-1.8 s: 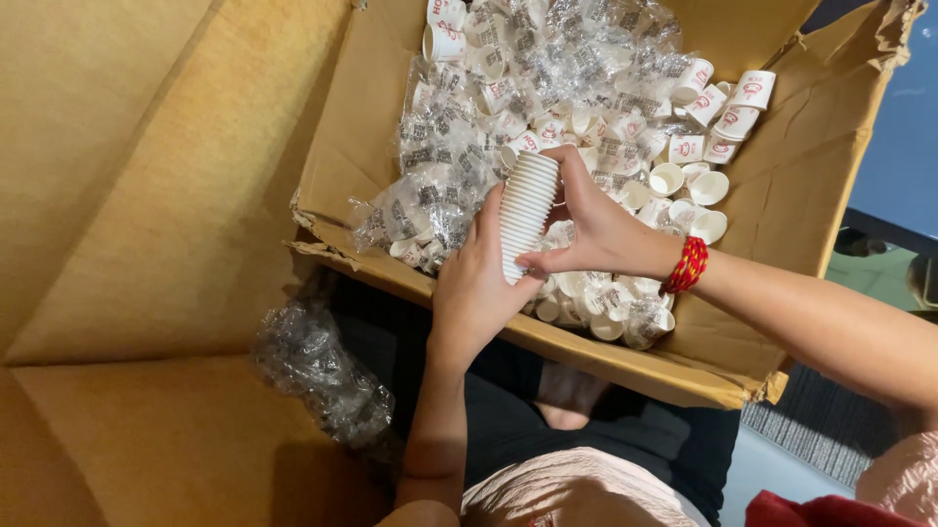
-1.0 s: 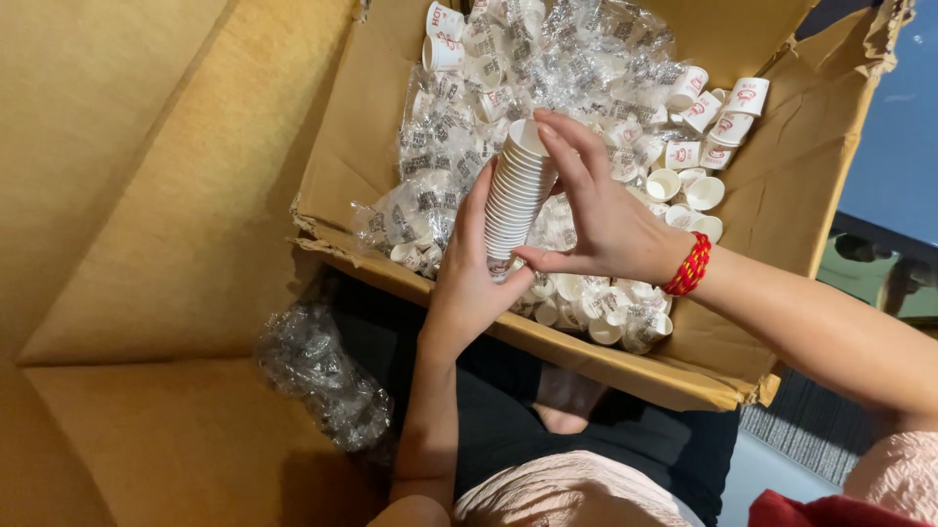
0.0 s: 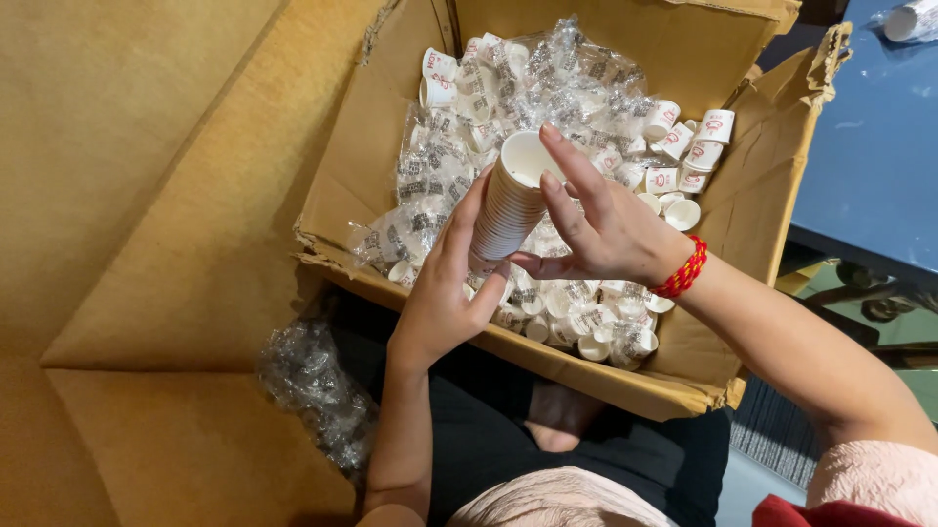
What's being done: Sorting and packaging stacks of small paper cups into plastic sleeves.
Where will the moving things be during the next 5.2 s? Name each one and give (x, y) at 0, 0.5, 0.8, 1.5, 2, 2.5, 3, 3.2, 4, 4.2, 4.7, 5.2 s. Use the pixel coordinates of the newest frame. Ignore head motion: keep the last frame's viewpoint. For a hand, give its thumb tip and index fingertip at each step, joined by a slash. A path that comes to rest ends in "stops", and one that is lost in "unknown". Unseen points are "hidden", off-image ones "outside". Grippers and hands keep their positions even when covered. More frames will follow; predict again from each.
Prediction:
tall stack of white paper cups: (514, 199) (507, 199) (484, 224) (433, 207) (452, 193) (634, 185) outside outside outside stops
clear printed plastic sleeve: hidden hidden hidden hidden (575, 261) (585, 220) outside outside outside outside outside outside
left hand: (503, 270)/(487, 172) (497, 275)/(480, 176) (523, 279)/(459, 169) (473, 225)/(392, 166) (482, 222)/(404, 159) (589, 202)/(555, 99) outside/(934, 236) outside (924, 192)/(870, 210) outside/(914, 123) outside outside
right hand: (519, 261)/(541, 179) (516, 264)/(535, 178) (512, 284)/(509, 157) (555, 221)/(518, 207) (594, 235)/(571, 226) (636, 207)/(635, 204) outside outside outside outside outside outside

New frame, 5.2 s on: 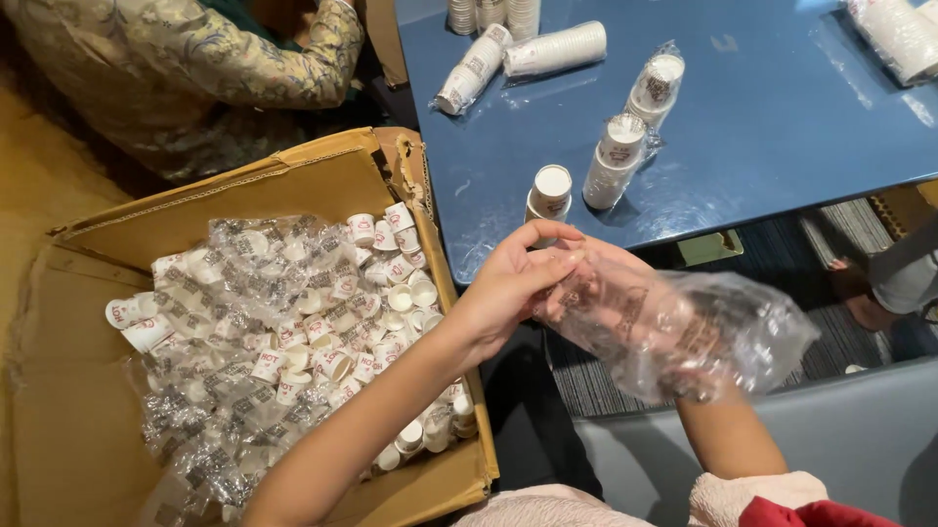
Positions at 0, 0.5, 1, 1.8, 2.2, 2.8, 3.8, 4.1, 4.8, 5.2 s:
tall stack of white paper cups: (548, 201) (548, 201) (548, 201) (548, 201) (548, 201) (554, 240) (244, 432) outside outside outside
clear printed plastic sleeve: (682, 325) (635, 133) (549, 186) (538, 158) (560, 199) (573, 260) (483, 355) (371, 440) (359, 452) (356, 464)
left hand: (569, 257)/(577, 244) (520, 169)/(522, 154) (518, 179)/(519, 173) (511, 208)/(515, 213) (524, 218)/(516, 222) (519, 227)/(510, 227) (436, 398)/(430, 390) (356, 435)/(337, 433) (328, 502)/(295, 513) (337, 511)/(310, 493)
right hand: (594, 259)/(557, 244) (576, 164)/(575, 149) (567, 177)/(563, 168) (567, 187)/(567, 171) (575, 213)/(570, 203) (546, 244)/(560, 225) (532, 330)/(528, 337) (427, 395)/(406, 349) (387, 487)/(374, 426) (406, 504)/(385, 433)

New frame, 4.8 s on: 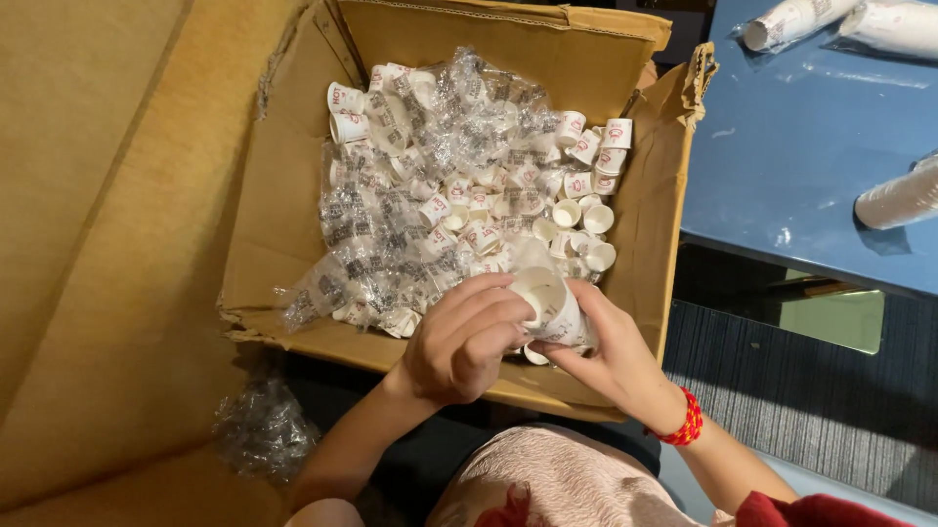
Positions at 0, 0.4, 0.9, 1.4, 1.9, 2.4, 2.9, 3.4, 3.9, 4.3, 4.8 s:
tall stack of white paper cups: (551, 307) (541, 318) (513, 311) (508, 318) (509, 307) (523, 324) (529, 328) (534, 328) (489, 338) (621, 252) (877, 238)
clear printed plastic sleeve: (551, 305) (532, 313) (499, 301) (500, 307) (511, 298) (525, 323) (530, 327) (534, 328) (484, 339) (615, 253) (874, 238)
left hand: (525, 331)/(510, 324) (514, 343)/(494, 314) (465, 300)/(473, 291) (486, 317)/(466, 301) (551, 331)/(471, 279) (543, 345)/(509, 299) (535, 349)/(539, 281) (517, 352)/(538, 306) (442, 330)/(431, 293) (500, 288)/(469, 245) (569, 340)/(555, 298)
right hand: (537, 349)/(548, 289) (549, 372)/(556, 301) (541, 370)/(549, 295) (522, 375)/(531, 290) (523, 380)/(568, 291) (535, 368)/(527, 330) (540, 367)/(540, 312) (535, 372)/(520, 344) (513, 385)/(514, 305) (624, 319)/(636, 274) (885, 222)/outside

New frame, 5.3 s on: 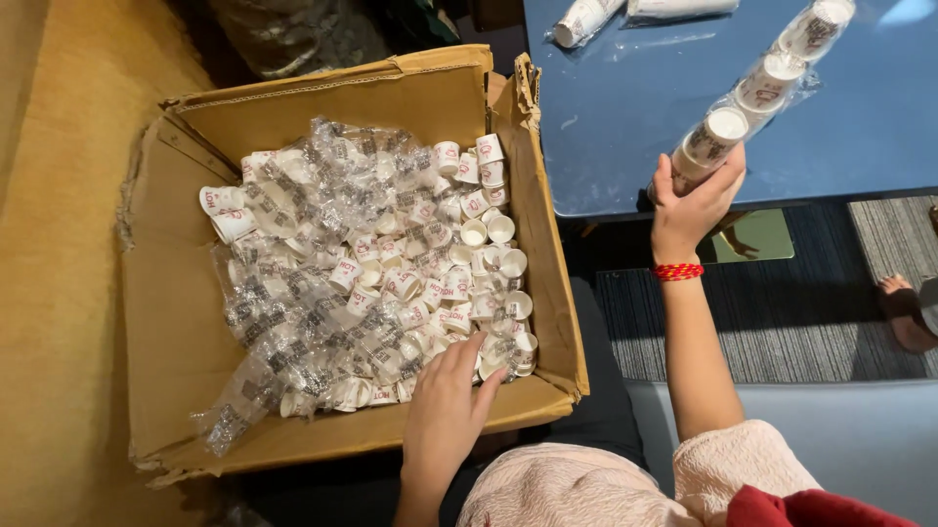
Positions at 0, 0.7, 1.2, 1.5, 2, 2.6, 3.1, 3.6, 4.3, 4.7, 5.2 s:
tall stack of white paper cups: (703, 149) (705, 130) (811, 45) (784, 67) (784, 67) hidden hidden hidden hidden hidden hidden
clear printed plastic sleeve: (703, 149) (705, 130) (811, 45) (784, 67) (784, 67) hidden hidden hidden hidden hidden hidden
plastic-wrapped stack of cups: (762, 91) (762, 91) (828, 87) (795, 103) (795, 103) hidden hidden hidden hidden hidden hidden
bunch of clear plastic sleeves: (278, 337) (278, 337) (278, 337) (278, 337) (278, 337) (227, 373) (351, 323) (409, 259) (383, 279) (410, 227) (367, 195)
left hand: (502, 370)/(479, 333) (504, 370)/(480, 334) (498, 375)/(474, 338) (502, 372)/(476, 335) (392, 361)/(377, 328) (261, 379)/(267, 378) (263, 376)/(256, 365) (282, 375)/(264, 367) (290, 377)/(268, 370) (284, 379)/(262, 368) (277, 373)/(246, 352)
right hand: (664, 156)/(733, 136) (597, 200)/(632, 144) (729, 91)/(718, 82) (681, 112)/(685, 105) (463, 136)/(457, 104) (248, 377)/(208, 361) (399, 362)/(359, 363) (413, 324)/(393, 319) (408, 367)/(393, 395) (391, 275)/(399, 268) (342, 254)/(346, 244)

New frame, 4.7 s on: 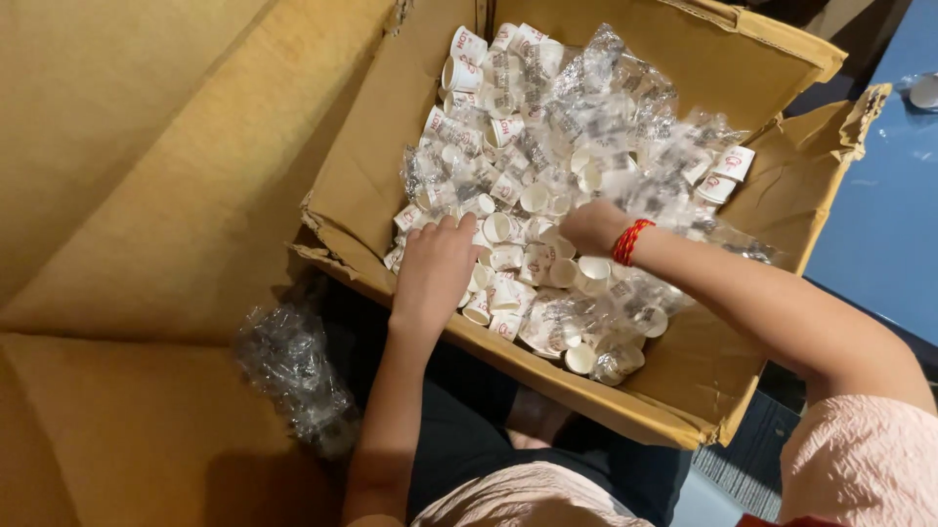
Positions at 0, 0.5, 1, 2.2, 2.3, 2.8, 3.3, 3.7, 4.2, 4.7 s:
bunch of clear plastic sleeves: (652, 205) (661, 145) (677, 165) stops
left hand: (481, 252)/(469, 228) (487, 242)/(475, 205) (488, 241)/(477, 206) (488, 236)/(470, 206) (493, 241)/(469, 204) (490, 255)/(466, 215) (481, 258)/(464, 213) (491, 249)/(477, 180) (476, 263)/(475, 213) (479, 260)/(461, 195)
right hand: (579, 234)/(589, 233) (569, 185)/(575, 179) (558, 256)/(556, 256) (544, 207)/(517, 200) (528, 208)/(504, 200) (511, 228)/(510, 222) (539, 188)/(555, 196) (501, 236)/(503, 244) (572, 229)/(536, 212) (497, 212)/(492, 220)

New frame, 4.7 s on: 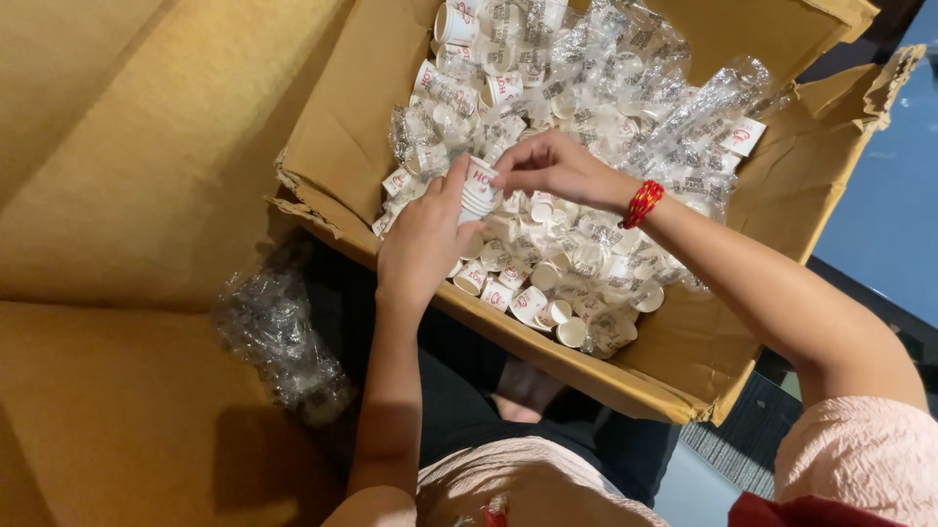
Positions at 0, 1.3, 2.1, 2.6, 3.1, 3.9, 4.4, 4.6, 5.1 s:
short stack of white paper cups: (475, 196) (474, 208) (472, 209) (474, 220) (476, 218) (476, 183) (485, 183) (485, 198) (480, 207)
few nested paper cups with red print: hidden hidden hidden hidden hidden (506, 145) (502, 158) (496, 186) (488, 195)
white paper cup with red print: hidden hidden hidden hidden hidden (518, 190) (512, 216) (513, 236) (496, 180)
left hand: (477, 227)/(460, 154) (467, 235)/(470, 158) (464, 228)/(467, 189) (458, 237)/(473, 199) (457, 236)/(475, 193) (460, 206)/(475, 138) (482, 213)/(488, 139) (488, 225)/(498, 147) (477, 242)/(477, 150)
right hand: (499, 175)/(493, 184) (493, 199)/(498, 207) (577, 227)/(577, 224) (521, 238)/(492, 233) (515, 230)/(513, 220) (522, 165)/(522, 173) (514, 188)/(493, 189) (510, 208)/(488, 207) (501, 188)/(494, 168)

